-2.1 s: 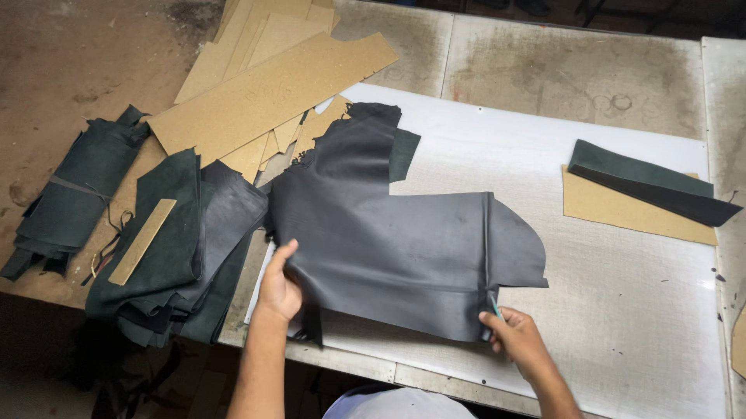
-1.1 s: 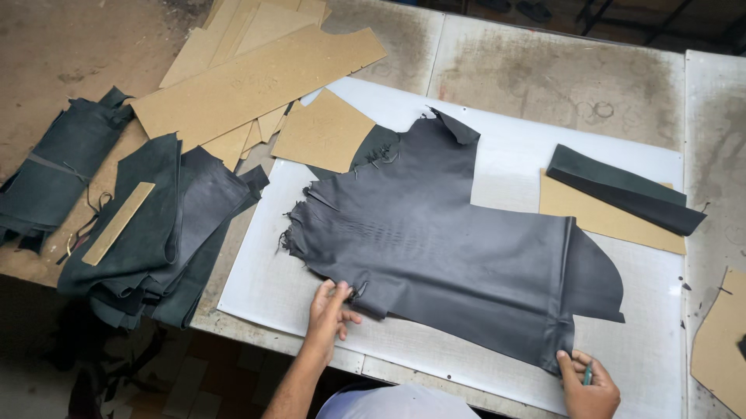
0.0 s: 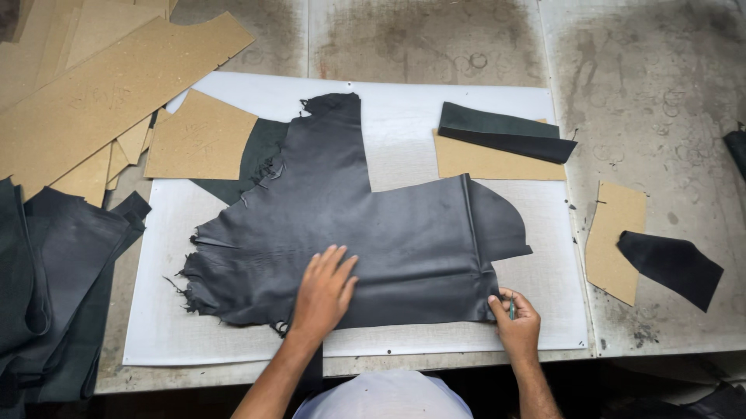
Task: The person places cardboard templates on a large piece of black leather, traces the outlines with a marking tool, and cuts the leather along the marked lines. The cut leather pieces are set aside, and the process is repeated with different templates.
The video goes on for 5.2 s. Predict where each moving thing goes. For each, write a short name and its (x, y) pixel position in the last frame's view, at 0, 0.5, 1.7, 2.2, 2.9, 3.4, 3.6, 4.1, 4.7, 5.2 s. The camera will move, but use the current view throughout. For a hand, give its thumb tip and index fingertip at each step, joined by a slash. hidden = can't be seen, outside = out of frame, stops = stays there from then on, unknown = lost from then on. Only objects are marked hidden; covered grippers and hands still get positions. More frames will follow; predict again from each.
teal cutting knife: (512, 307) (529, 320) (532, 305) (524, 313) (518, 304) (504, 323) stops
five-sided cardboard template: (200, 140) (200, 140) (200, 140) (198, 127) (435, 283) (447, 277) stops
left hand: (355, 278)/(352, 257) (511, 279)/(499, 226) (246, 158)/(216, 145) (163, 134)/(123, 131) (386, 307)/(371, 284) (397, 327)/(400, 308) stops
right hand: (491, 298)/(494, 292) (516, 309)/(510, 300) (521, 296)/(516, 294) (509, 301)/(507, 294) (500, 297)/(494, 282) (481, 326)/(484, 306) stops

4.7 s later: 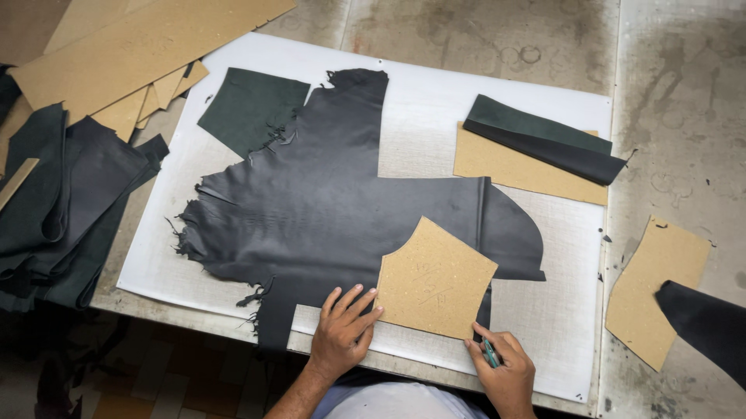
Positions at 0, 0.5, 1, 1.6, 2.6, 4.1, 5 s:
teal cutting knife: (490, 353) (494, 348) (529, 283) (585, 177) (624, 217) (512, 350) (518, 289)
five-sided cardboard template: (434, 282) (437, 279) (423, 275) (191, 163) stops
rectangular cardboard template: (527, 170) (527, 170) (527, 170) (519, 167) (541, 157) (407, 286) (406, 293)
left hand: (372, 323)/(381, 311) (374, 321)/(381, 307) (368, 276)/(364, 254) (234, 227)/(216, 205) (334, 255)/(303, 220) (339, 312)/(342, 293) (412, 323)/(399, 284)
right hand: (468, 345)/(475, 327) (473, 342)/(480, 323) (517, 279)/(512, 266) (556, 184)/(616, 167) (602, 187)/(602, 177) (485, 342)/(489, 330) (510, 287)/(509, 268)

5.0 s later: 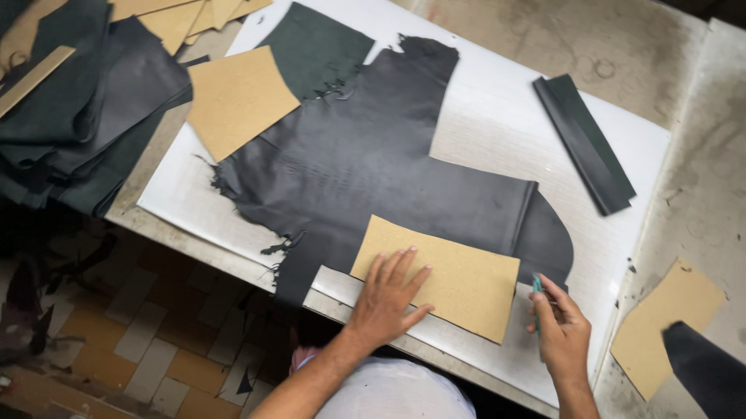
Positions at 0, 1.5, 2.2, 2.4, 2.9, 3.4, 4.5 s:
teal cutting knife: (537, 297) (421, 238) (494, 272) (516, 282) (520, 383) (505, 342) (498, 219)
rectangular cardboard template: (437, 277) (441, 270) (441, 270) (441, 270) (441, 270) outside outside
black leather panel with green underside: (584, 143) (584, 143) (584, 143) (584, 143) (584, 143) (584, 143) (506, 164)
creased rectangular black leather panel: hidden hidden hidden hidden hidden (436, 285) (401, 214)
left hand: (429, 307)/(425, 267) (437, 321)/(416, 271) (435, 319)/(424, 259) (434, 318)/(463, 261) (435, 322)/(461, 256) (312, 53)/(320, 17) (400, 262)/(402, 196)
right hand: (531, 294)/(532, 275) (400, 238)/(391, 221) (527, 273)/(524, 265) (510, 278)/(513, 270) (515, 386)/(522, 377) (476, 318)/(510, 323) (470, 225)/(468, 213)

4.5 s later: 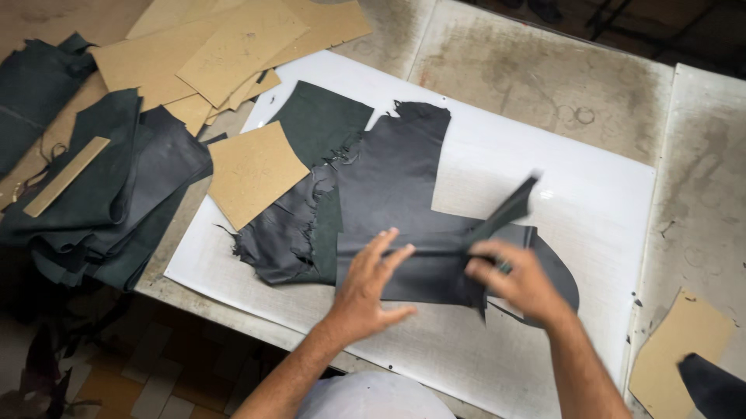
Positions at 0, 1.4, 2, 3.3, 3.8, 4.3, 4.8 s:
large black leather hide: (390, 204) (390, 204) (370, 222) (405, 252) (412, 253) (412, 249) (301, 259)
teal cutting knife: (501, 267) (522, 319) (594, 332) (602, 347) (592, 348) (685, 417) (599, 378)
black leather panel with green underside: (504, 215) (152, 185) (144, 185) stops
left hand: (413, 314)/(410, 253) (117, 218)/(73, 195) (304, 324)/(312, 295) (308, 253)/(290, 252) (299, 260)/(281, 255) (298, 267)/(282, 246) (295, 264)/(279, 237)
right hand: (476, 274)/(472, 262) (490, 309)/(495, 303) (573, 315)/(590, 314) (589, 338)/(604, 344) (582, 338)/(602, 339) (644, 388)/(688, 403) (646, 378)/(669, 392)

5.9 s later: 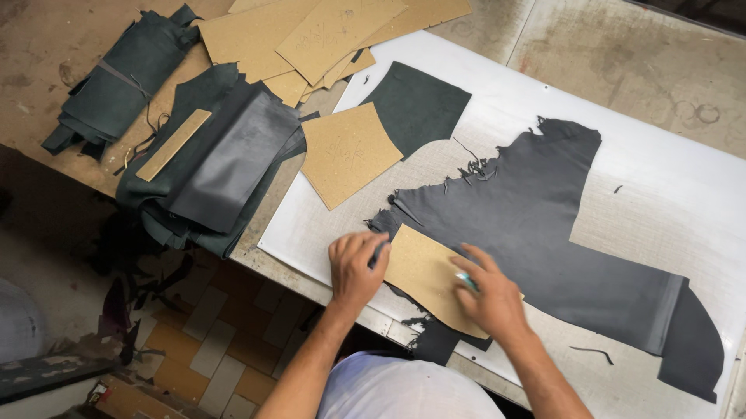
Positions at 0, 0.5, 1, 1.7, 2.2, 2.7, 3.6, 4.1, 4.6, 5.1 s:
large black leather hide: (525, 239) (509, 228) (509, 223) (516, 227) stops
teal cutting knife: (466, 282) (413, 283) (422, 265) (411, 282) (487, 315) (515, 330) (495, 256) (410, 201) (410, 205) (426, 232)
curved cardboard template: (443, 280) (446, 277) (447, 258) (444, 273) (436, 265) stops
left hand: (390, 248)/(385, 234) (417, 206)/(406, 196) (381, 235)/(362, 240) (365, 258)/(359, 249) (378, 274)/(376, 257) (376, 275)/(379, 262) (430, 292)/(398, 258) (444, 297)/(417, 263) (439, 296)/(414, 249) (433, 300)/(410, 242)
right hand: (456, 287)/(452, 257) (395, 290)/(398, 253) (401, 273)/(404, 237) (393, 286)/(394, 249) (461, 304)/(471, 286) (482, 319)/(502, 301) (489, 264)/(487, 247) (399, 249)/(380, 247) (426, 208)/(412, 202) (434, 239)/(432, 232)

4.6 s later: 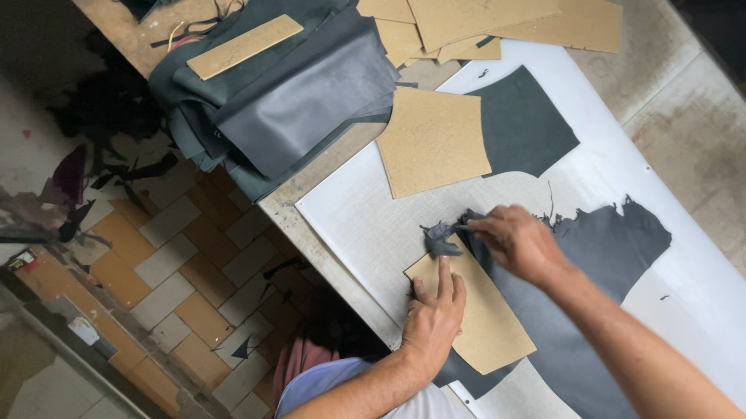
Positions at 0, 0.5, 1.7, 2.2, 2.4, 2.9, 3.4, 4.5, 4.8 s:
teal cutting knife: (469, 228) (469, 260) (512, 384) (503, 364) (457, 385) (436, 333) outside (440, 363) (431, 347)
left hand: (453, 326)/(452, 273) (444, 328)/(448, 262) (443, 326)/(473, 274) (441, 326)/(479, 290) (441, 326)/(480, 290) (442, 278)/(453, 279) (434, 307)/(467, 335) (442, 315)/(459, 345) (441, 314)/(457, 347)
right hand: (483, 239)/(472, 225) (475, 271)/(475, 263) (507, 379)/(516, 372) (505, 359)/(513, 358) (467, 374)/(475, 373) (433, 343)/(444, 332) (466, 391)/(479, 405) (415, 321)/(423, 308) (396, 300)/(399, 289)

